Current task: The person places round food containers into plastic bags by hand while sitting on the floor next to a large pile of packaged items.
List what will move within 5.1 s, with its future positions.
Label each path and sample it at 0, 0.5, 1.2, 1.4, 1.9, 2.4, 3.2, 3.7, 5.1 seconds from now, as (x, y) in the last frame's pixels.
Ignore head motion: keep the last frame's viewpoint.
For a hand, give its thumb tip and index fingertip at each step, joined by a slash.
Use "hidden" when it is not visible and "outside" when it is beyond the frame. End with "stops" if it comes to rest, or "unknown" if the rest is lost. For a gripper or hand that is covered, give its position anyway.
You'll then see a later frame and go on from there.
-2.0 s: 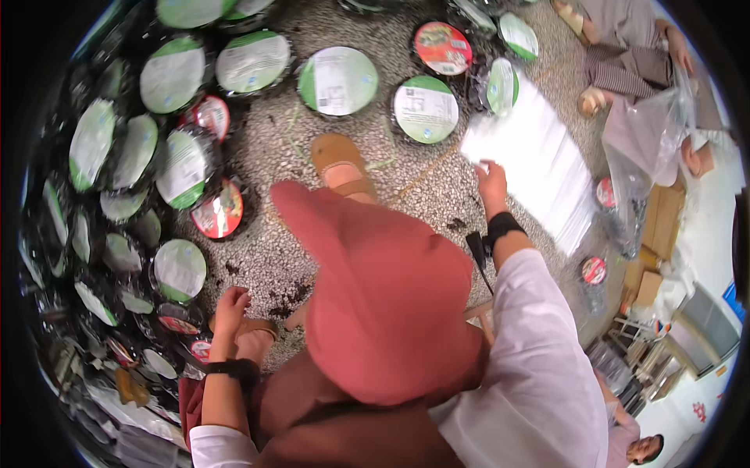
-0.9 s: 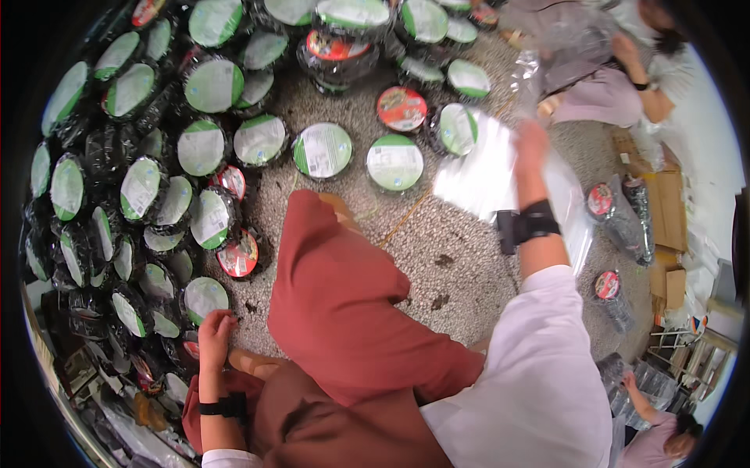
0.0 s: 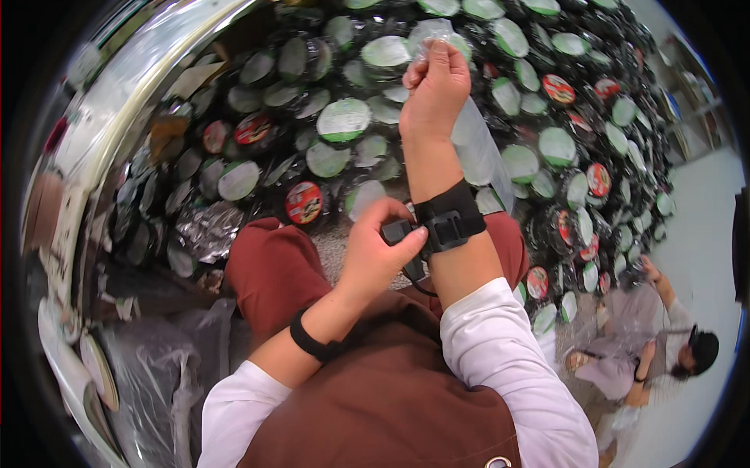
clear plastic bag: (475, 135) (392, 189) (305, 231) (308, 231) (389, 219) (371, 242) (357, 226) (326, 210) (306, 180)
stack of green-label seaweed packs: (366, 199) (366, 199) (366, 199) (366, 199) (366, 199) (366, 199) (366, 199) (377, 224) (409, 55)
left hand: (420, 235)/(405, 220) (314, 219)/(328, 219) (241, 174)/(251, 174) (303, 199)/(293, 207) (366, 247)/(348, 261) (271, 196)/(286, 208) (387, 237)/(396, 243) (380, 228)/(383, 238) (259, 152)/(285, 133)
right hand: (444, 43)/(429, 48) (354, 277)/(360, 278) (400, 303)/(402, 301) (396, 216)/(399, 226) (418, 222)/(424, 222) (506, 236)/(486, 243) (380, 186)/(374, 178) (379, 212)/(367, 197) (433, 99)/(426, 91)

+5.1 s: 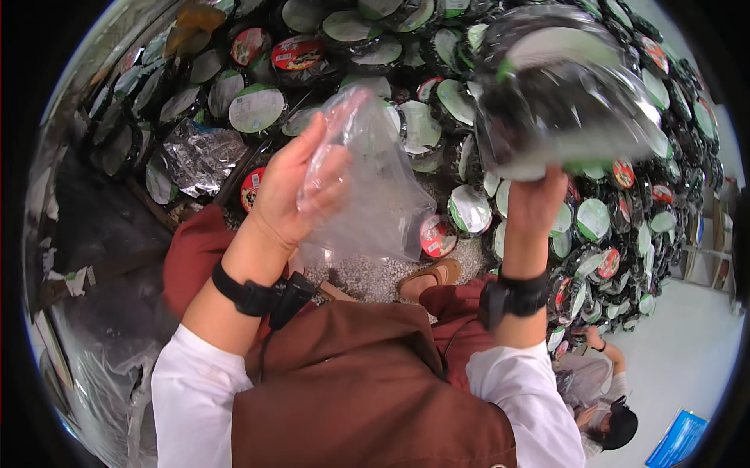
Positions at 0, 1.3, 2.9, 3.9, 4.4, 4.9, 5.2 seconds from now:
clear plastic bag: (369, 187) (383, 272) (439, 285) (450, 197) (430, 188) (365, 215) (360, 238)
stack of green-label seaweed packs: (562, 94) (385, 364) (422, 285) (440, 185) (422, 189) (376, 227) hidden
stack of green-label seaweed packs: (470, 209) (470, 209) (470, 209) (506, 186) (529, 174) (463, 181) (383, 210)
left hand: (315, 114)/(364, 101) (417, 362)/(446, 343) (456, 273)/(446, 280) (419, 155)/(428, 174) (401, 137)/(414, 145) (347, 149)/(363, 153) (334, 151)/(346, 153)
right hand: (553, 155)/(547, 137) (437, 320)/(438, 302) (418, 285)/(416, 277) (507, 202)/(490, 198) (513, 205)/(498, 190) (474, 218)/(493, 199) (401, 240)/(423, 219)

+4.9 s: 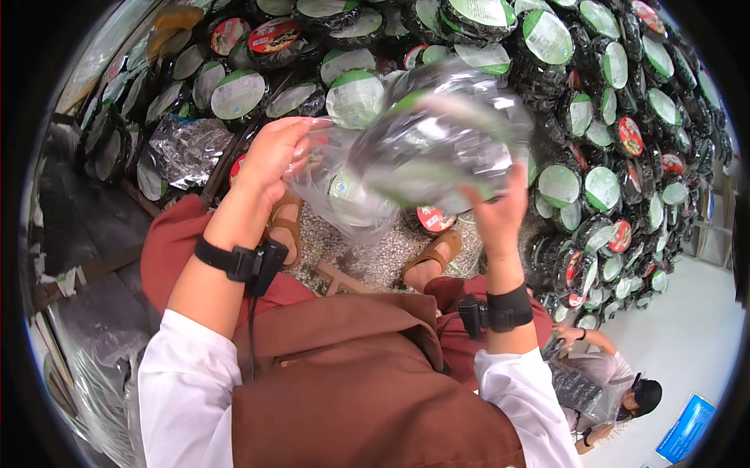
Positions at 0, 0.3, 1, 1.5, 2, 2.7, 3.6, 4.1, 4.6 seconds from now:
clear plastic bag: (340, 187) (339, 213) (389, 207) (393, 270) (443, 219) (398, 139) (345, 200) (343, 242) (426, 359)
stack of green-label seaweed packs: (439, 138) (366, 176) (397, 188) (395, 270) (408, 224) (396, 189) (362, 212) (342, 238) hidden
stack of green-label seaweed packs: (468, 179) (468, 179) (468, 179) (468, 179) (468, 179) (416, 137) (481, 166) (426, 209) (401, 295)
left hand: (313, 121)/(332, 123) (303, 124)/(316, 125) (354, 163)/(358, 166) (419, 245)/(423, 253) (410, 160)/(436, 187) (390, 144)/(412, 166) (326, 113)/(356, 114) (348, 118)/(375, 131) (473, 245)/(514, 231)
right hand: (462, 182)/(483, 160) (387, 213)/(409, 189) (445, 220)/(453, 207) (389, 223)/(382, 219) (499, 206)/(490, 208) (444, 129)/(448, 123) (519, 185)/(514, 173) (475, 233)/(487, 203) (414, 234)/(417, 200)

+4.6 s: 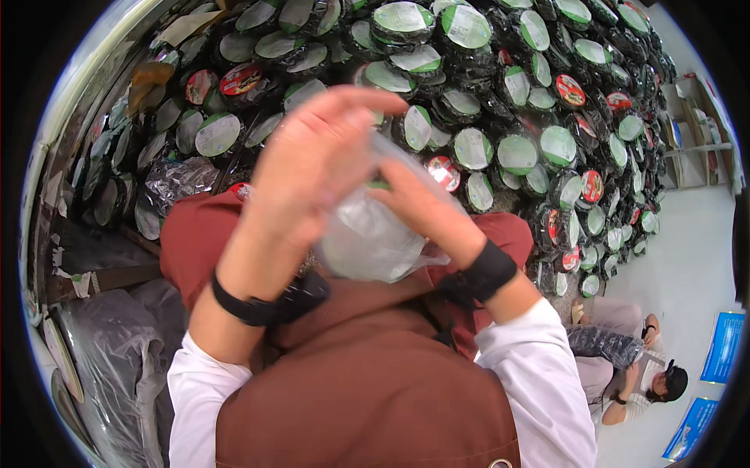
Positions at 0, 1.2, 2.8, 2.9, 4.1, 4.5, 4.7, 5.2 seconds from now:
clear plastic bag: (381, 222) (442, 160) (450, 295) (442, 319) (410, 285) (307, 290) (289, 292) (294, 293)
stack of green-label seaweed packs: (369, 228) (420, 158) (447, 331) (443, 347) hidden hidden hidden hidden
stack of green-label seaweed packs: (416, 126) (416, 126) (615, 110) (597, 124) (462, 280) (305, 282) (284, 302) (289, 309)
seaweed pack stack with red label: (404, 185) (404, 185) (404, 185) (404, 185) (404, 185) (404, 185) (389, 170) (400, 168)
left hand: (372, 116)/(401, 111) (431, 85)/(429, 121) (346, 250)/(378, 208) (365, 262)/(397, 215) (166, 456)/(191, 58) (151, 293)/(100, 226) (97, 266)/(76, 260) (81, 309)/(96, 341)
right hand: (375, 194)/(371, 168) (418, 152)/(400, 163) (558, 193)/(540, 157) (537, 206)/(516, 178) (469, 259)/(449, 216) (412, 202)/(407, 209) (384, 188)/(380, 198) (395, 185)/(397, 184)

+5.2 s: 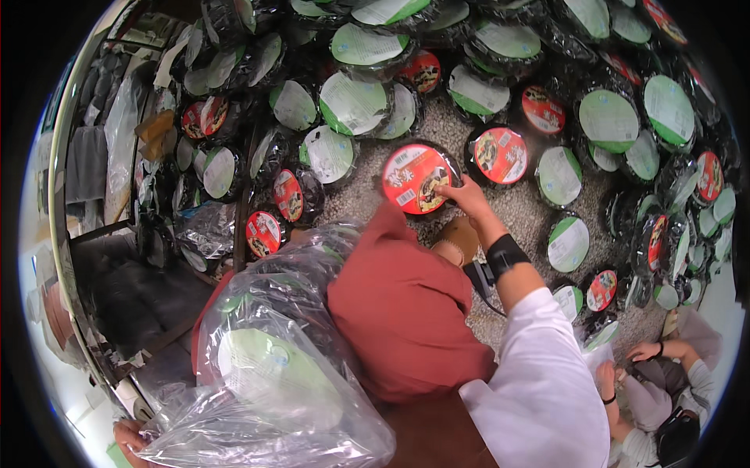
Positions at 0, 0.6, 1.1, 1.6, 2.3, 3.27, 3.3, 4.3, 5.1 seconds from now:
clear plastic bag: (281, 363) (284, 353) outside outside outside outside outside outside outside
stack of green-label seaweed packs: (279, 374) (283, 364) outside outside outside hidden hidden hidden hidden
seaweed pack stack with red label: (418, 178) (350, 141) hidden outside outside outside outside hidden outside
left hand: (128, 430)/(140, 433) (150, 431)/(145, 411) outside/(148, 462) (135, 454)/(135, 442) outside outside outside unknown
right hand: (435, 184)/(444, 175) (383, 150)/(395, 135) unknown

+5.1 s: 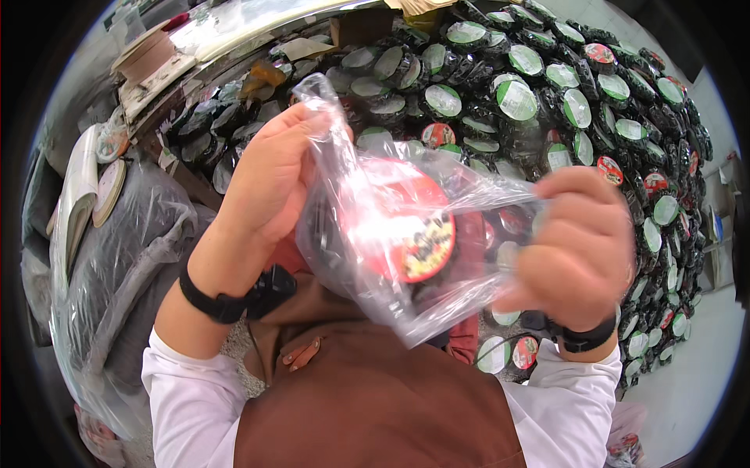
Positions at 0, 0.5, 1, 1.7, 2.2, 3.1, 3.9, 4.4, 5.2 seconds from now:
clear plastic bag: (398, 234) (395, 230) (366, 249) (357, 251) (379, 250) (380, 279) (387, 246) (379, 242) (381, 232)
seaweed pack stack with red label: (396, 222) (371, 218) (375, 240) (369, 250) (382, 248) (386, 279) (392, 242) (387, 242) (384, 240)
left hand: (318, 115)/(334, 128) (384, 215)/(390, 205) (335, 195)/(335, 227) (402, 275)/(411, 271) (411, 256)/(421, 261) (377, 245)/(370, 240) (362, 215)/(343, 248) (389, 242)/(381, 236) (375, 196)/(369, 183)
right hand: (530, 278)/(557, 253) (464, 182)/(426, 157) (463, 194)/(456, 198) (366, 248)/(356, 206) (420, 223)/(408, 205) (412, 249)/(387, 239) (434, 202)/(438, 204) (401, 215)/(401, 196) (388, 201)/(381, 198)

